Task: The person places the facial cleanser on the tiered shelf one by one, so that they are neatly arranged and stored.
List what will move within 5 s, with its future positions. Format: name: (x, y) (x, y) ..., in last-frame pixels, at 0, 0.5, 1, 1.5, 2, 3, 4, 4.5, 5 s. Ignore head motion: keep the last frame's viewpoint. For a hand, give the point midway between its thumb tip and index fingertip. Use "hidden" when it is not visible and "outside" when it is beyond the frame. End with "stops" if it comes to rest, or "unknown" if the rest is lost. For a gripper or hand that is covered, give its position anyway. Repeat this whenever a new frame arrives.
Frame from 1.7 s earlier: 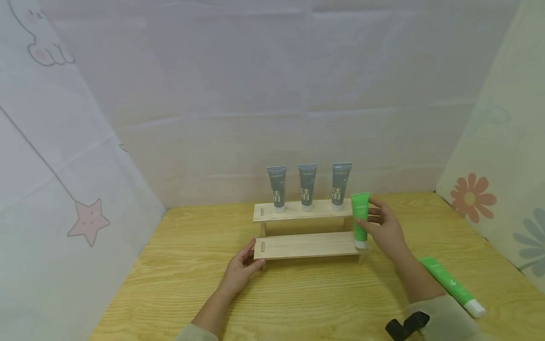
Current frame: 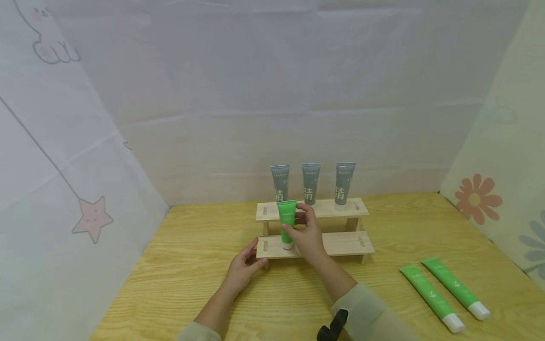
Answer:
right hand: (281, 215) (275, 218) (276, 220) (284, 219) (304, 220) (361, 218) (424, 243) (438, 256) (444, 265)

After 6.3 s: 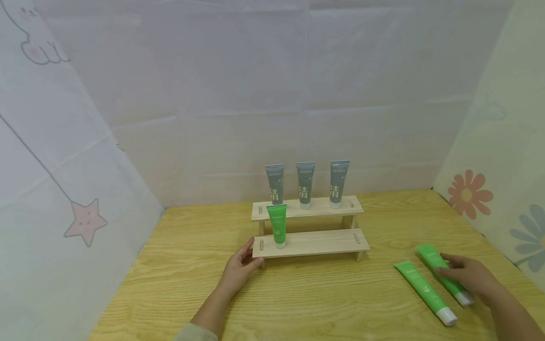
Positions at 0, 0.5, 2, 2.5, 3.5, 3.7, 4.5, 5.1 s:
green facial cleanser tube: (445, 274) (436, 259) (371, 220) (343, 218) (311, 221) stops
right hand: (431, 261) (426, 247) (366, 210) (339, 210) (306, 214) (304, 215) (304, 218) (319, 221)

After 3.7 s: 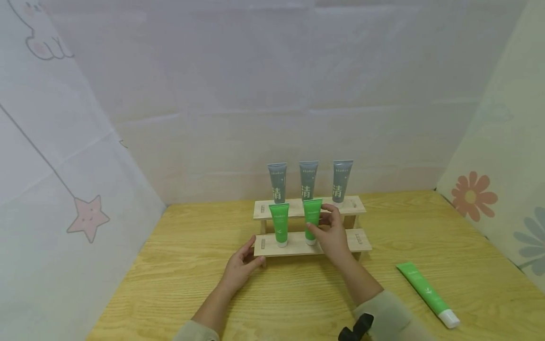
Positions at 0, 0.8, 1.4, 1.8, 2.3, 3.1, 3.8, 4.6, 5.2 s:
green facial cleanser tube: (427, 294) (427, 294) (427, 294) (427, 294) (427, 294) (427, 294) (426, 293) (410, 269) (383, 243)
right hand: (306, 214) (306, 218) (321, 221) (342, 227) (374, 239) (408, 260) (409, 276) (399, 253) (375, 231)

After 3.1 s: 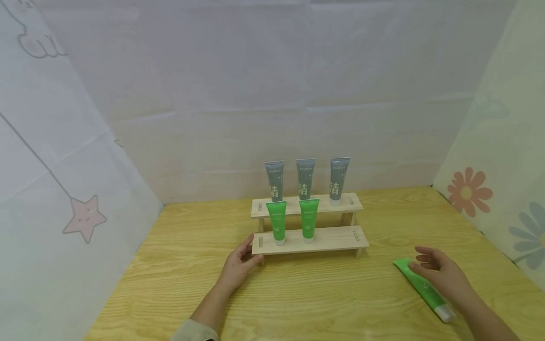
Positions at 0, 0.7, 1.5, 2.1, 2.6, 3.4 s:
green facial cleanser tube: (423, 289) (422, 289) (407, 265) (380, 240) (360, 223) (341, 217)
right hand: (405, 256) (406, 272) (396, 250) (372, 228) (355, 213) (337, 209)

